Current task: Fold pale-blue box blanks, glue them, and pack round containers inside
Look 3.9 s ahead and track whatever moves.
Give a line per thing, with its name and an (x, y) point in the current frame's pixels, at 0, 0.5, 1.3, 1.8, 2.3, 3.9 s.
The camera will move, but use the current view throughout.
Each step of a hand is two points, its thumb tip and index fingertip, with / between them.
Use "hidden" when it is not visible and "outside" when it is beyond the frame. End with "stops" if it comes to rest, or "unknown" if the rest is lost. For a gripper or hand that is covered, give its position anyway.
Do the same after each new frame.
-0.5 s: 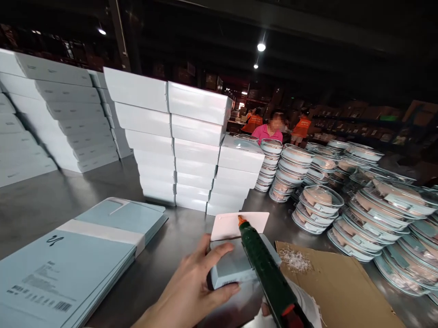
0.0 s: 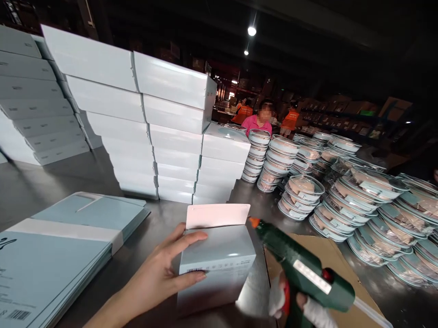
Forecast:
green hot glue gun: (308, 272) (300, 266) (303, 277) (303, 277) (303, 277) hidden
pale-blue box: (216, 260) (213, 267) (205, 270) (224, 268) (239, 122) (241, 123)
left hand: (198, 270)/(202, 237) (187, 292)/(198, 250) (191, 288)/(207, 284) (172, 260)/(176, 238) (41, 230)/(9, 225) (61, 204)/(65, 200)
right hand: (295, 282)/(277, 283) (290, 293)/(303, 238) (221, 301)/(213, 276) unknown

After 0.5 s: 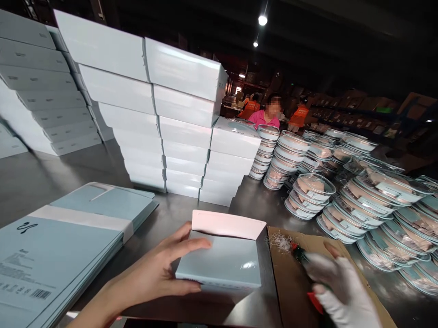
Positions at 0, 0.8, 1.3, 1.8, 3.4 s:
green hot glue gun: (311, 269) (318, 281) (318, 281) (318, 281) hidden
pale-blue box: (220, 262) (213, 266) (232, 265) (250, 117) (252, 118)
left hand: (195, 285)/(206, 245) (200, 282)/(215, 280) (181, 254)/(185, 232) (60, 217)/(31, 211) (77, 193)/(80, 190)
right hand: (300, 295)/(314, 240) (229, 298)/(222, 273) unknown

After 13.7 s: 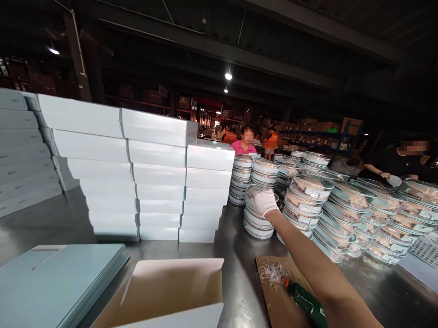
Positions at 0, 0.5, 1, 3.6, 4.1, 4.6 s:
green hot glue gun: (307, 302) (307, 302) (307, 302) hidden hidden outside
pale-blue box: hidden hidden (192, 322) (200, 307) (193, 317) (189, 319)
round clear container with blue trim: (257, 195) (257, 202) (233, 265) hidden hidden hidden
right hand: (251, 198)/(254, 193) (265, 198)/(267, 197) (251, 213)/(253, 223) unknown

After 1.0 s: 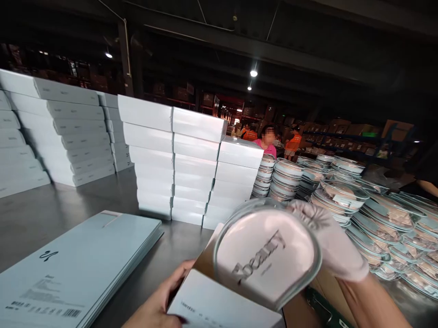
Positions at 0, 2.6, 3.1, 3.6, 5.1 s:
green hot glue gun: (327, 312) hidden hidden (312, 323) (312, 323)
pale-blue box: (219, 296) (224, 286) (216, 294) (215, 294) (285, 131)
left hand: outside/(207, 267) (214, 317)/(217, 276) (193, 310)/(200, 273) outside/(202, 284) (107, 271)/(118, 257)

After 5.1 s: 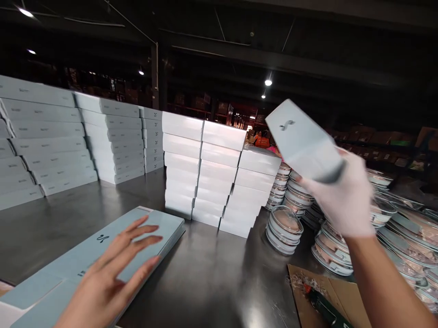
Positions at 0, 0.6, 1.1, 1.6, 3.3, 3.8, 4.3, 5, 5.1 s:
green hot glue gun: (330, 312) (330, 312) (330, 312) (330, 312) hidden hidden outside outside outside
pale-blue box: (305, 144) (266, 145) stops
pale-blue box: (103, 255) (99, 264) (199, 314) (236, 301) outside outside outside outside outside
left hand: (156, 253)/(163, 243) (115, 224)/(85, 244) unknown
right hand: (297, 176)/(323, 151) (265, 270)/(259, 256) outside/(239, 302) (273, 311)/(262, 278) unknown

